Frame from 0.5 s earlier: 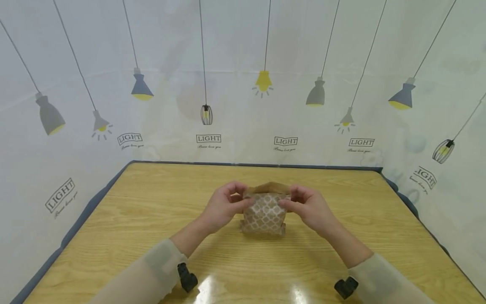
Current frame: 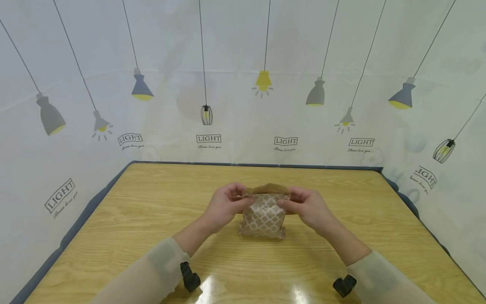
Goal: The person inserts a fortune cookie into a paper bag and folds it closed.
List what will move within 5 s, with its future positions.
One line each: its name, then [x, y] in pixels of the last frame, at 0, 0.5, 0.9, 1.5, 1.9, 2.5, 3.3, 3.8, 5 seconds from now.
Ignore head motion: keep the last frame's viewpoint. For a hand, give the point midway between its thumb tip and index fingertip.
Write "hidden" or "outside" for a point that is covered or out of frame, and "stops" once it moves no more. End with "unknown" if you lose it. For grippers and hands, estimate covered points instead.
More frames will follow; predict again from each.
patterned brown paper bag: [264, 215] [264, 216] [264, 219] [264, 224] [264, 227] [263, 225] [266, 228] [265, 232] [267, 226]

